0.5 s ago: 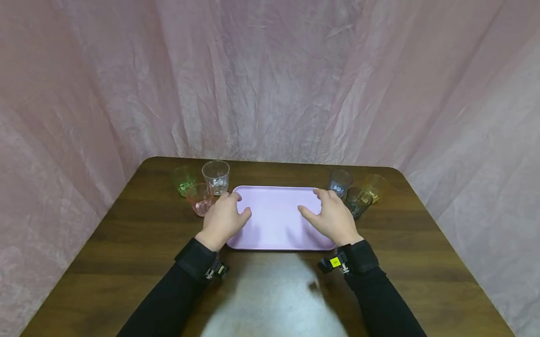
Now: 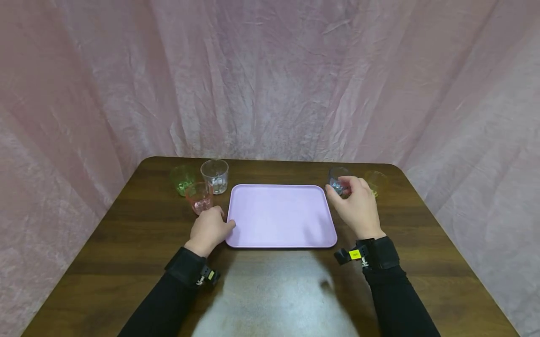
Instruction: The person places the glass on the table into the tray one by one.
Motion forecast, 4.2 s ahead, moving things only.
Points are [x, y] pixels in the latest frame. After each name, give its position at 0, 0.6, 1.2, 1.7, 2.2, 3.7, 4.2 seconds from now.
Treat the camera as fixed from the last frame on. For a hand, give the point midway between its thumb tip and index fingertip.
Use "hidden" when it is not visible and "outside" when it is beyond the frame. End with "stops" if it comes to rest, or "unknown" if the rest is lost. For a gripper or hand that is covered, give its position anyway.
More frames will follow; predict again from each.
right hand: [331, 185] [369, 178] [367, 187] [358, 194] [356, 195] [356, 193] [355, 190]

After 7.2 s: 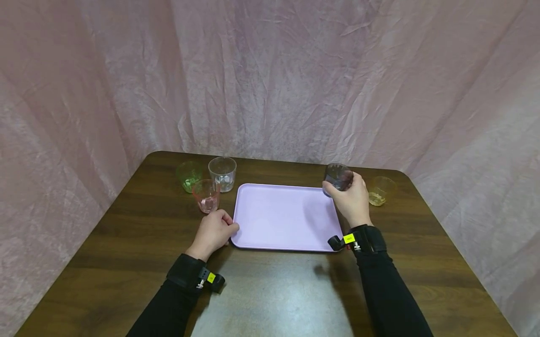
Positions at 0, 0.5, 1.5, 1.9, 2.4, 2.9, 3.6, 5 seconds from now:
dark gray glass: [337, 180] [332, 179] [318, 176] [312, 176] [304, 178] [296, 179] [285, 180] [272, 179]
right hand: [333, 178] [329, 177] [314, 176] [307, 176] [300, 177] [293, 178] [282, 178] [268, 176]

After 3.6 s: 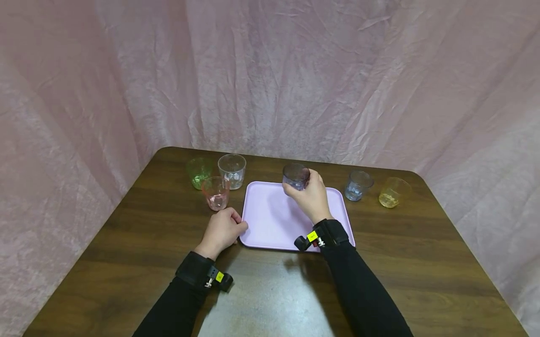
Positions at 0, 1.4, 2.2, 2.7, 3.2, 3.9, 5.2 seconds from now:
dark gray glass: [295, 180] [282, 178] [276, 179] [271, 180] [267, 182] [262, 184] [262, 186]
right hand: [293, 177] [279, 175] [273, 177] [269, 178] [263, 181] [260, 184] [265, 180]

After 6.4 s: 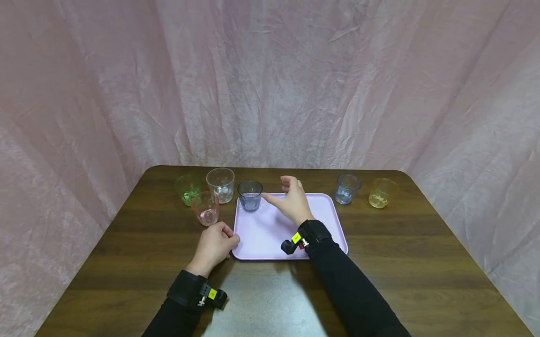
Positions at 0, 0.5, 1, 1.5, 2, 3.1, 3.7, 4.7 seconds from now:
right hand: [270, 186] [280, 183] [294, 178] [311, 174] [325, 170] [356, 166] [367, 163] [388, 162]

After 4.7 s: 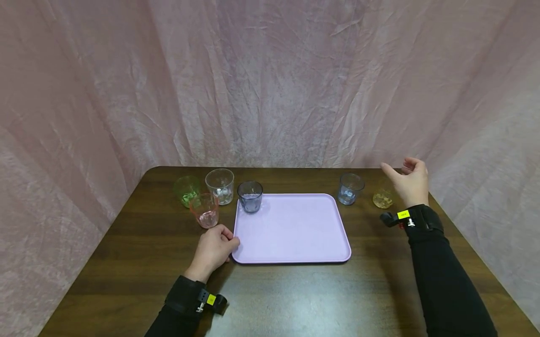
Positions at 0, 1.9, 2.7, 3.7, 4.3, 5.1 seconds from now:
yellow glass: [386, 194] [385, 193] [385, 192] [388, 188] [392, 183] [393, 175]
right hand: [393, 161] [384, 189] [383, 189] [386, 184] [390, 179] [390, 171]

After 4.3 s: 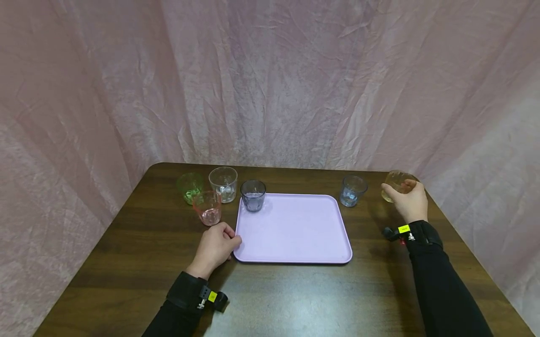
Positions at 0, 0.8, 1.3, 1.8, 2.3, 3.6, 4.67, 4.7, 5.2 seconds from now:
yellow glass: [396, 186] [398, 178] [393, 172] [387, 169] [376, 167] [348, 166] [329, 164] [328, 164] [321, 168]
right hand: [393, 182] [393, 174] [389, 168] [382, 165] [371, 163] [343, 162] [322, 162] [321, 163] [315, 165]

